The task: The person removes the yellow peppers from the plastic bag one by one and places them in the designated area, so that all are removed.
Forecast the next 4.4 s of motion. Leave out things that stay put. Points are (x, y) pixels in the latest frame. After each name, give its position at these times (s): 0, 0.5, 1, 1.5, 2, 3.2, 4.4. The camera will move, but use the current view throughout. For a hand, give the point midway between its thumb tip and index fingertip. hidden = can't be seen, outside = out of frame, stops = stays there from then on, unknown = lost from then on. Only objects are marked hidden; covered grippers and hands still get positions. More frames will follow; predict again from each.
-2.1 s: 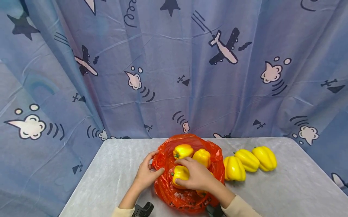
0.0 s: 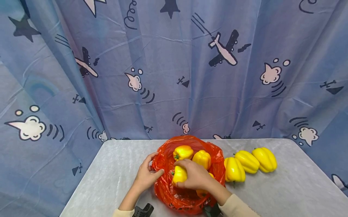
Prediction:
yellow bell pepper: (181, 176) (181, 172) (186, 167) (197, 158) (212, 149) (252, 144) (285, 144)
right hand: (180, 173) (180, 169) (185, 165) (196, 155) (211, 145) (251, 138) (285, 137)

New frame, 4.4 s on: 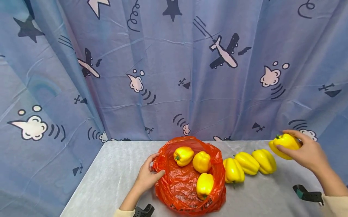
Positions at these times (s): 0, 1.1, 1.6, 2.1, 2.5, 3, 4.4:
yellow bell pepper: (285, 146) (290, 161) (290, 167) stops
right hand: (284, 138) (292, 152) (292, 157) (290, 160) (290, 159) (291, 158) (259, 148)

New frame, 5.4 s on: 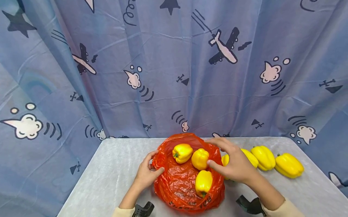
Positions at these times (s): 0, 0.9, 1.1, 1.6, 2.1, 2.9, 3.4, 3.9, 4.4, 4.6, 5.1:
yellow bell pepper: (203, 183) (203, 183) (203, 183) (203, 182) (203, 182) (202, 181) (201, 178) (204, 172) (219, 166) (226, 166) (245, 166)
right hand: (211, 151) (197, 173) (198, 175) (201, 178) (202, 179) (201, 178) (199, 174) (202, 166) (217, 159) (225, 159) (244, 157)

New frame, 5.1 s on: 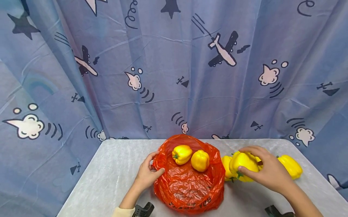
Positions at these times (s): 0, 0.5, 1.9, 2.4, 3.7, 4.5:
yellow bell pepper: (244, 166) (262, 171) (275, 178) (275, 179) (272, 178) (274, 177)
right hand: (243, 158) (261, 163) (276, 168) (275, 170) (273, 169) (265, 161)

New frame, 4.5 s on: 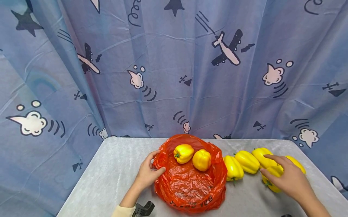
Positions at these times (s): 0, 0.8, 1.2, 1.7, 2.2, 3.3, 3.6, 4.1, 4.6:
right hand: (267, 162) (234, 151) (222, 151) (207, 153) (199, 155) (201, 157) stops

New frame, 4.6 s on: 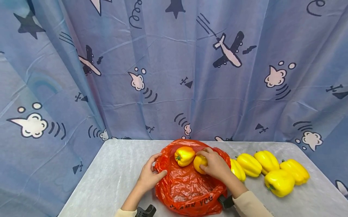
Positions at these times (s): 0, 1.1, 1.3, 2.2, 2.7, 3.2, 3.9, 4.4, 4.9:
yellow bell pepper: (202, 165) (199, 167) (199, 167) (211, 162) (223, 161) (240, 166) (258, 174) (260, 182) (260, 185)
right hand: (204, 160) (201, 162) (202, 161) (213, 157) (227, 156) (243, 160) (258, 169) (260, 177) (260, 180)

